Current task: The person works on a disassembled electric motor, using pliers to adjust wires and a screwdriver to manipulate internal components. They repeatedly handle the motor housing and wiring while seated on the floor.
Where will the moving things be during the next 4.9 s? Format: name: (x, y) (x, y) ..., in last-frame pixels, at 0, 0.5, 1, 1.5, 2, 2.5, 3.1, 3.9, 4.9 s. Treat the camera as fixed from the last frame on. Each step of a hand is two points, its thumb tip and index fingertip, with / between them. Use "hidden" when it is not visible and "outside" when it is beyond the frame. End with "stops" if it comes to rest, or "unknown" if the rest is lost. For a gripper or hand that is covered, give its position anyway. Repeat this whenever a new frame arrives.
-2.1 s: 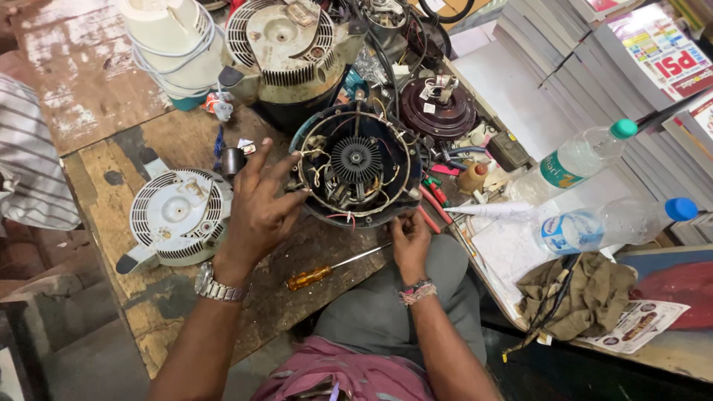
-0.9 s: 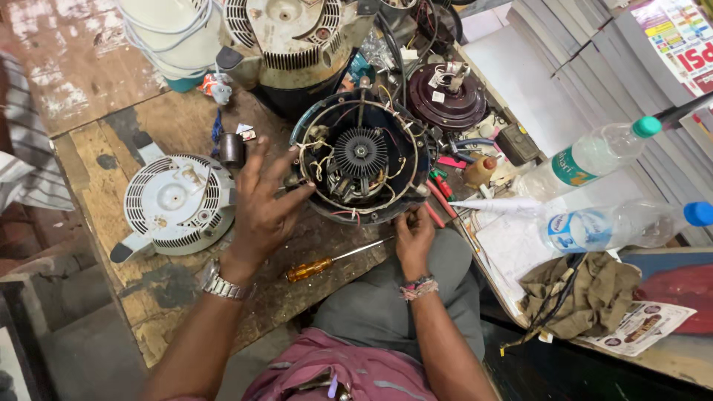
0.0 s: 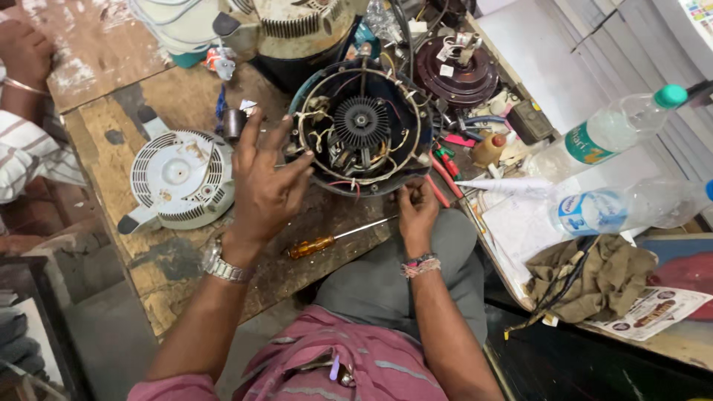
left hand: (308, 172)/(312, 161) (147, 109)/(250, 23) (337, 181)/(338, 169) (359, 197)/(353, 182) (353, 191)/(350, 179) (354, 182)/(346, 175) (354, 193)/(356, 178) (365, 191)/(358, 186) (335, 177)/(348, 166)

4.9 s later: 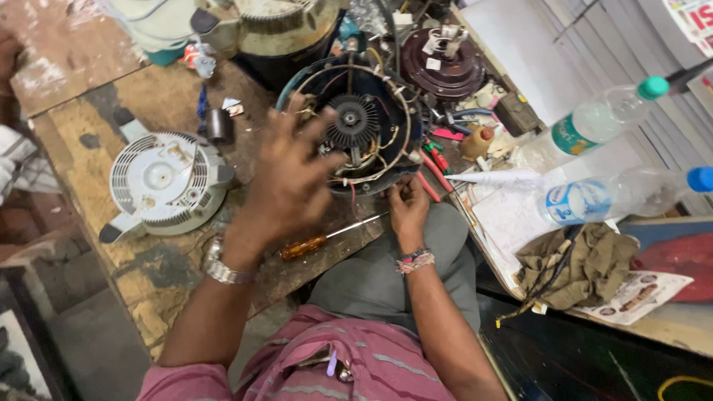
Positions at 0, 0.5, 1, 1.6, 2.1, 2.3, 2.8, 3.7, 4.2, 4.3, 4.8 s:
open dark motor housing with wiring: (351, 125) (356, 124) (363, 123) (362, 123) (362, 123) (363, 123) (365, 123) (365, 149) (367, 195) (369, 195) (379, 196)
left hand: (324, 175)/(337, 164) (305, 146)/(305, 127) (315, 147)/(312, 137) (312, 118)/(308, 110) (311, 115)/(312, 104) (315, 119)/(313, 110) (323, 116)/(315, 116) (316, 119)/(310, 96) (315, 180)/(313, 162) (318, 183)/(315, 164) (330, 183)/(327, 167)
right hand: (393, 182)/(396, 181) (396, 180)/(399, 182) (400, 178)/(403, 179) (401, 179)/(402, 179) (398, 177)/(401, 178) (401, 178)/(404, 180) (403, 177)/(404, 178) (442, 192)/(446, 159) (419, 220)/(431, 187) (419, 222)/(431, 189) (430, 221)/(436, 191)

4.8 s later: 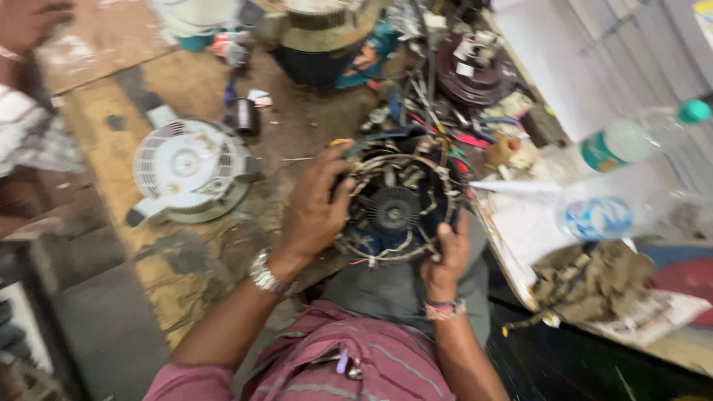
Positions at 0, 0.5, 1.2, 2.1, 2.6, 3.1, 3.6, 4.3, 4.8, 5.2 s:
open dark motor housing with wiring: (397, 197) (405, 180) (395, 169) (391, 166) (390, 162) (385, 161) (384, 163) (387, 161) (392, 157) (401, 151)
left hand: (351, 182)/(351, 165) (361, 158)/(361, 141) (327, 124)/(330, 112) (287, 114)/(320, 115) (347, 127)/(350, 131) (360, 140)/(356, 134) (352, 132)/(350, 136) (369, 140)/(354, 143) (330, 102)/(349, 116) (322, 85)/(347, 98)
right hand: (445, 225)/(451, 196) (450, 203)/(464, 175) (441, 193)/(464, 165) (438, 193)/(463, 167) (436, 189)/(460, 165) (430, 189)/(456, 165) (429, 190)/(454, 169) (432, 189)/(458, 166) (438, 186)/(462, 163) (447, 179)/(469, 155)

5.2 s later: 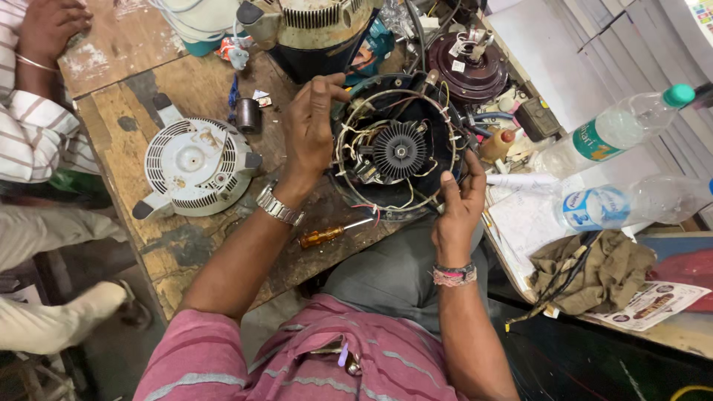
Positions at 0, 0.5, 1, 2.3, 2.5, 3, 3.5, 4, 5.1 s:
open dark motor housing with wiring: (399, 147) (370, 142) (372, 136) (374, 134) (373, 133) (375, 133) (374, 131) (374, 123) (369, 128)
left hand: (319, 83)/(345, 97) (320, 120)/(314, 107) (313, 136)/(307, 93) (342, 126)/(334, 120) (334, 123)/(328, 117) (334, 117)/(331, 113) (327, 106)/(330, 99) (306, 108)/(301, 91) (300, 122)/(297, 103)
right hand: (446, 175)/(467, 152) (417, 166)/(438, 144) (413, 160)/(425, 137) (415, 158)/(421, 137) (415, 159)/(421, 137) (421, 159)/(425, 139) (423, 157)/(427, 137) (429, 143)/(436, 124) (414, 143)/(422, 115)

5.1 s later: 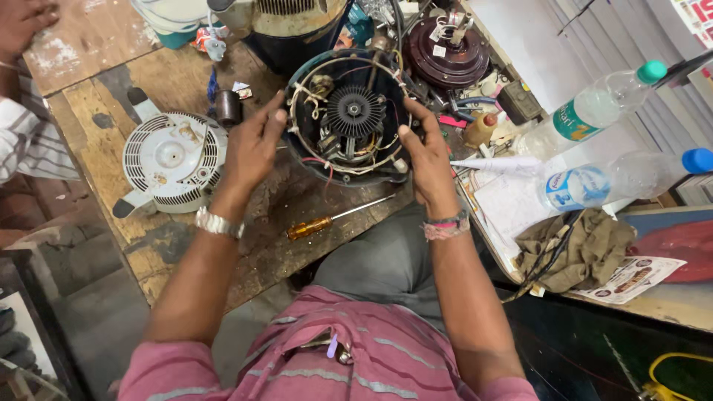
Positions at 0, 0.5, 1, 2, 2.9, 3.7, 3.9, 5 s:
open dark motor housing with wiring: (351, 116) (347, 108) (347, 108) (347, 108) (347, 108) (347, 108) (347, 108) (332, 131)
orange-handled screwdriver: (335, 217) (335, 217) (338, 216) (340, 214) (417, 221) (443, 113) stops
left hand: (282, 113)/(279, 94) (250, 64)/(252, 54) (333, 234)/(333, 230) (327, 244)/(330, 223) (372, 248)/(374, 222) (358, 246)/(360, 232) (334, 188)/(327, 170) (347, 227)/(347, 220)
right hand: (399, 130)/(405, 102) (397, 214)/(406, 194) (387, 218)/(387, 206) (408, 217)/(392, 206) (373, 260)/(380, 232) (421, 181)/(429, 157) (423, 189)/(428, 169) (433, 193)/(434, 180)

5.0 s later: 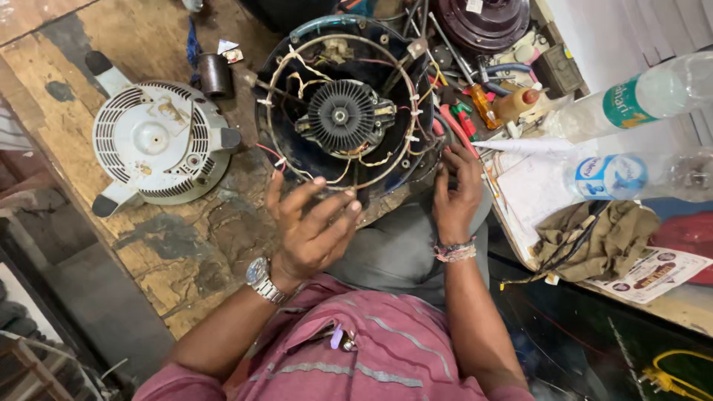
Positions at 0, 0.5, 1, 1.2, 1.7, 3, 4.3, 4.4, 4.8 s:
open dark motor housing with wiring: (343, 109) (346, 108) (360, 116) (375, 129) (396, 123) (359, 74) (358, 70) (358, 71) (362, 74)
left hand: (357, 212)/(357, 207) (364, 208)/(365, 203) (376, 224)/(377, 218) (377, 239)/(386, 233) (383, 231)/(393, 223) (412, 136)/(414, 97) (410, 139)/(413, 99) (414, 140)/(417, 97) (415, 136)/(420, 87)
right hand: (445, 166)/(447, 153) (437, 156)/(462, 111) (422, 169)/(444, 123) (430, 184)/(449, 145) (437, 185)/(460, 148) (431, 93)/(435, 88) (430, 92)/(443, 81) (430, 93)/(444, 80) (436, 89)/(445, 85)

